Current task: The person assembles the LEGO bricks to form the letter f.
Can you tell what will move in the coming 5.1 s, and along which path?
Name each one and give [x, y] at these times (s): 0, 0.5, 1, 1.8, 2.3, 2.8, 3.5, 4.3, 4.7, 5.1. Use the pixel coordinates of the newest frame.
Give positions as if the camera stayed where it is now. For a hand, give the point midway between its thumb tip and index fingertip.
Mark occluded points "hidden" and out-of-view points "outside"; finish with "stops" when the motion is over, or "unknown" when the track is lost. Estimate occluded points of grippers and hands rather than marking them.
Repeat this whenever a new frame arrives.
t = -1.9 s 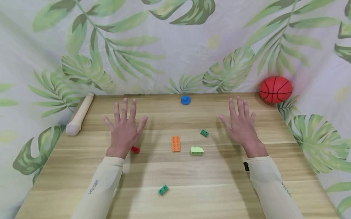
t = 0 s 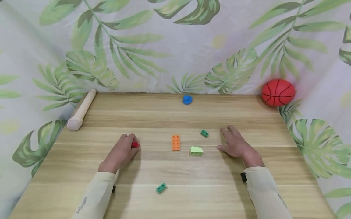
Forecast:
small red LEGO brick: [135, 145] [155, 119] [169, 115] stops
left hand: [133, 146] [150, 119] [164, 115] [163, 116] stops
right hand: [212, 137] [212, 137] [210, 135] [193, 131] [191, 135] stops

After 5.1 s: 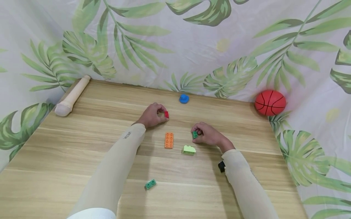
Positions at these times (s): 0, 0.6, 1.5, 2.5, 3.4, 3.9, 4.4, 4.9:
small dark green LEGO brick: [195, 134] [194, 134] [194, 130] [177, 114] [168, 113] stops
right hand: [186, 136] [185, 136] [184, 132] [168, 115] [159, 114] stops

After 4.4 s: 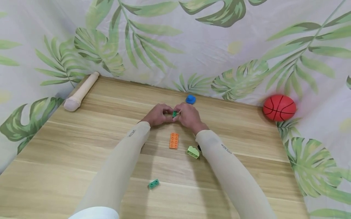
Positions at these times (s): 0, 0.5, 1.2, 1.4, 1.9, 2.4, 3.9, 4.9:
right hand: [167, 116] [167, 115] [167, 116] [168, 117] [173, 120] [173, 130] [169, 139] [146, 182]

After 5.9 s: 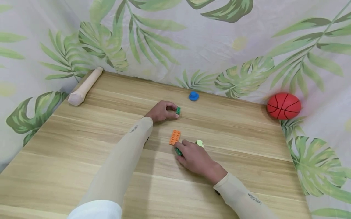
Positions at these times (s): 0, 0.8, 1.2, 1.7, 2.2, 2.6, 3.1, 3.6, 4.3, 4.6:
small dark green LEGO brick: [178, 151] [182, 154] [183, 152] [190, 131] [196, 129] [194, 133] hidden hidden hidden hidden
orange LEGO plate: [175, 137] [175, 137] [175, 137] [175, 137] [175, 137] [175, 137] [175, 139] [186, 137] stops
right hand: [169, 152] [173, 155] [174, 154] [180, 132] [186, 130] [180, 131] [171, 137] [178, 137] stops

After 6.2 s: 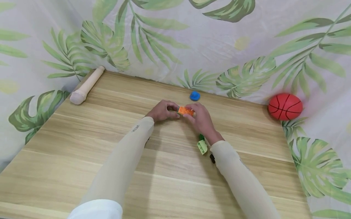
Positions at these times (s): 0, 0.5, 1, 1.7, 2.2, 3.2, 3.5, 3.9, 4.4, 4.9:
right hand: [178, 112] [173, 110] [174, 110] [174, 110] [174, 111] [194, 130] [193, 137] [196, 135] [194, 140] [196, 139]

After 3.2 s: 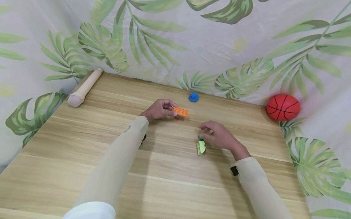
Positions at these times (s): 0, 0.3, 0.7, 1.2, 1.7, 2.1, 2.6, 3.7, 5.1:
small dark green LEGO brick: [201, 139] [201, 139] [201, 139] [203, 140] [205, 140] [205, 139] [205, 138] [182, 111] [179, 109]
right hand: [193, 131] [193, 138] [195, 137] [194, 141] [196, 140] [197, 139] [197, 139] [175, 112] [172, 110]

